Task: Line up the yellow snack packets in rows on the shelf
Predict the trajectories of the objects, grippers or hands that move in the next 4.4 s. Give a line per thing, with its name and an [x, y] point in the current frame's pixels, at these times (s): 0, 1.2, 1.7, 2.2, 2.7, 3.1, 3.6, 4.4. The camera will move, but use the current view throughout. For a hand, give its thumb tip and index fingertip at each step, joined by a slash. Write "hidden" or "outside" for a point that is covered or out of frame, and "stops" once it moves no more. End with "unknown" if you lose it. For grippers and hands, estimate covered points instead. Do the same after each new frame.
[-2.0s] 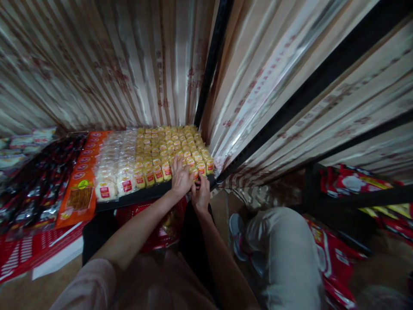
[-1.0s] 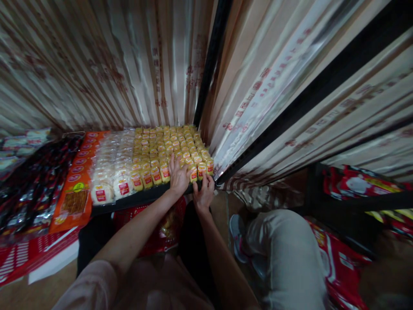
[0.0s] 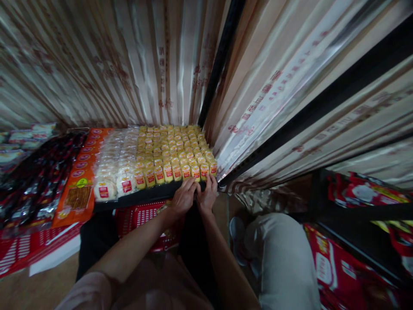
yellow snack packet with red label: hidden hidden hidden hidden hidden [156, 217] [160, 212] [176, 179]
left hand: [193, 191]/[198, 185] [193, 202]/[198, 196] [158, 224]/[161, 223] unknown
right hand: [199, 183]/[206, 174] [199, 192]/[200, 183] [165, 219]/[163, 215] unknown

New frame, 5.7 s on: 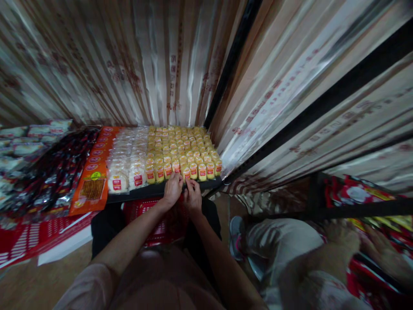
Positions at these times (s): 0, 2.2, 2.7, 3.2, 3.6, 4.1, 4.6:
yellow snack packet with red label: hidden hidden hidden [165, 204] [165, 201] [166, 196] [174, 190]
left hand: [181, 180]/[183, 181] [164, 213]/[164, 218] [163, 207]/[163, 207] [164, 213]/[162, 206] [161, 210]/[159, 204] [157, 212]/[159, 203] [170, 203]/[166, 193]
right hand: [187, 190]/[185, 179] [163, 218]/[160, 210] [169, 210]/[166, 201] [167, 210]/[163, 202] [168, 208]/[161, 204] [171, 200]/[174, 191] [173, 196]/[177, 186]

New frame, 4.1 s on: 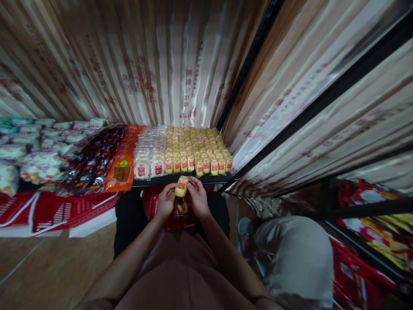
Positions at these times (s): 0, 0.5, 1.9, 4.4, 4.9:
yellow snack packet with red label: [181, 186] [188, 182] [192, 169] stops
left hand: [177, 193]/[178, 187] [187, 188]/[183, 181] [191, 171]/[189, 167] unknown
right hand: [189, 184]/[190, 179] [190, 183]/[193, 176] [199, 182]/[196, 173] unknown

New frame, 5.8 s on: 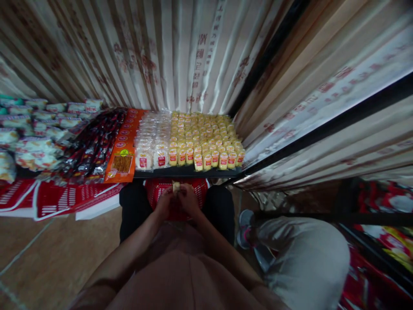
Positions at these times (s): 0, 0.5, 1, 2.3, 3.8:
yellow snack packet with red label: [176, 187] [181, 188] [180, 184] [189, 162] [190, 162]
left hand: [177, 196]/[176, 187] [180, 199]/[179, 189] [184, 194]/[180, 188] [187, 168]/[186, 162] [188, 166]/[187, 162]
right hand: [180, 193]/[178, 187] [179, 192]/[178, 188] [182, 187]/[181, 181] [192, 178]/[189, 169] [196, 179]/[195, 168]

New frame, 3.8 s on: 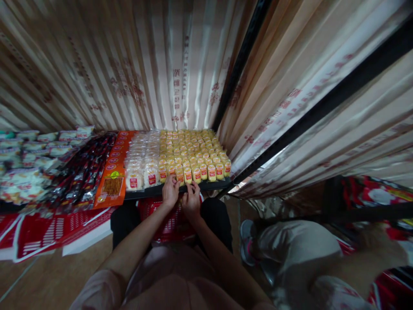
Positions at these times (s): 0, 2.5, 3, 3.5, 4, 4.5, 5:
yellow snack packet with red label: hidden hidden hidden [167, 208] [162, 197] [163, 194] [168, 194]
left hand: [178, 182]/[177, 177] [175, 210]/[175, 211] [171, 212]/[172, 211] unknown

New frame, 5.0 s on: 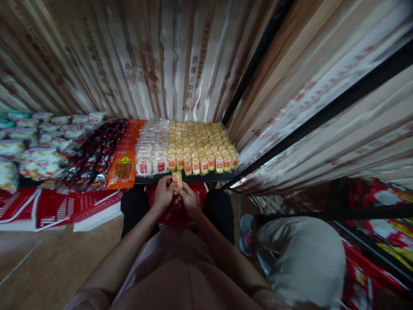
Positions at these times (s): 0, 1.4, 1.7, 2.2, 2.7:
yellow snack packet with red label: [177, 181] [180, 169] stops
left hand: [171, 184]/[173, 179] [179, 168]/[177, 164] [178, 168]/[177, 164] [180, 170]/[177, 161] [179, 172]/[174, 161]
right hand: [178, 187]/[176, 181] [187, 181]/[186, 169] [187, 181]/[185, 170] stops

